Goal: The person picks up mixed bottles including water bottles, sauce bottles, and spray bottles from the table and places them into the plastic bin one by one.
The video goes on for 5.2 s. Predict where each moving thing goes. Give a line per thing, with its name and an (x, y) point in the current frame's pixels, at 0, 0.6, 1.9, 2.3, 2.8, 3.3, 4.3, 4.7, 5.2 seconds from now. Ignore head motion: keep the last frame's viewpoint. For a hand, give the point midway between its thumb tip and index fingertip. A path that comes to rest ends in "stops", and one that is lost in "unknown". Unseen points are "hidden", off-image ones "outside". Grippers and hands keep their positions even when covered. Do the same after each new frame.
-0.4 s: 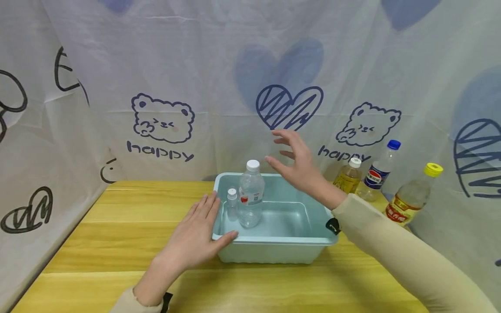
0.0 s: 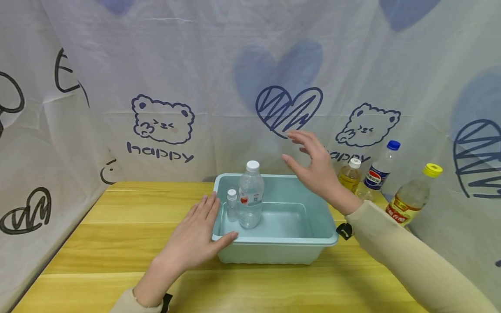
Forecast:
tea bottle with green and red label: (348, 177) (348, 177) (348, 177) (348, 177) (348, 177) (342, 182) (342, 186) (345, 188) (349, 189)
right hand: (282, 147) (302, 156) (345, 167) (346, 169) (345, 170) (345, 172) (343, 176) (346, 177) (350, 179)

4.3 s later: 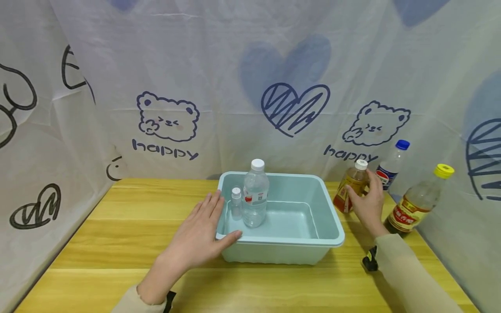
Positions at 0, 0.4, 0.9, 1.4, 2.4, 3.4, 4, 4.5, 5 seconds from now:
tea bottle with green and red label: (351, 187) (354, 189) (357, 190) (362, 188) (364, 174) (348, 162) (325, 165) (311, 171) (297, 182)
right hand: (350, 176) (352, 177) (356, 179) (361, 178) (366, 167) (351, 157) (328, 160) (312, 165) (297, 174)

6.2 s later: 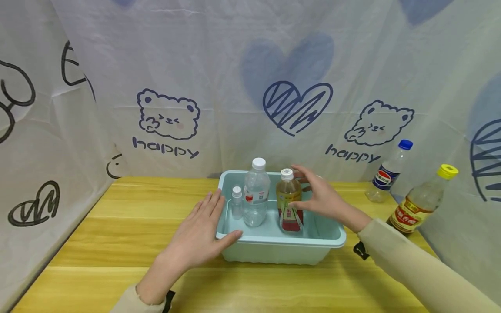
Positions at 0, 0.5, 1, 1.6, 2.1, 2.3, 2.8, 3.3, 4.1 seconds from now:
right hand: (286, 184) (286, 186) (288, 188) (289, 185) (297, 178) (306, 176) (324, 177) (351, 179) (397, 188)

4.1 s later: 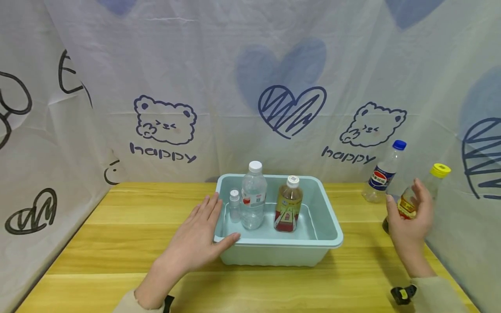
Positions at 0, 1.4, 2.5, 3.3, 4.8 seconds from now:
sauce bottle with yellow cap: (415, 202) (415, 203) (413, 204) (406, 198) (395, 181)
right hand: (392, 187) (411, 191) (412, 192) (407, 190) (397, 175)

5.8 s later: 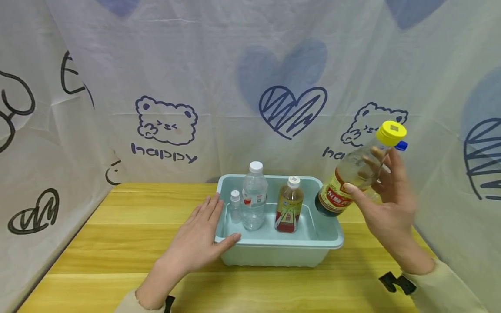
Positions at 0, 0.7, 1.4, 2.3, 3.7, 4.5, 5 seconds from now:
sauce bottle with yellow cap: (357, 172) (319, 178) (282, 193) (252, 201) (241, 213) stops
right hand: (359, 166) (324, 172) (283, 185) (250, 191) (240, 204) (243, 201) (261, 198)

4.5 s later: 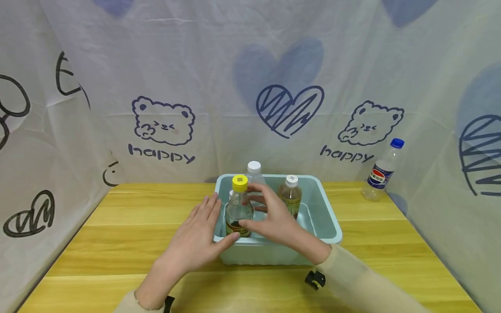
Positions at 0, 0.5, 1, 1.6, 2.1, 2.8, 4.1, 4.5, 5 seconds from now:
right hand: (241, 200) (259, 198) (287, 190) (312, 189) (335, 185) (359, 177) (390, 156) (387, 156) (385, 157)

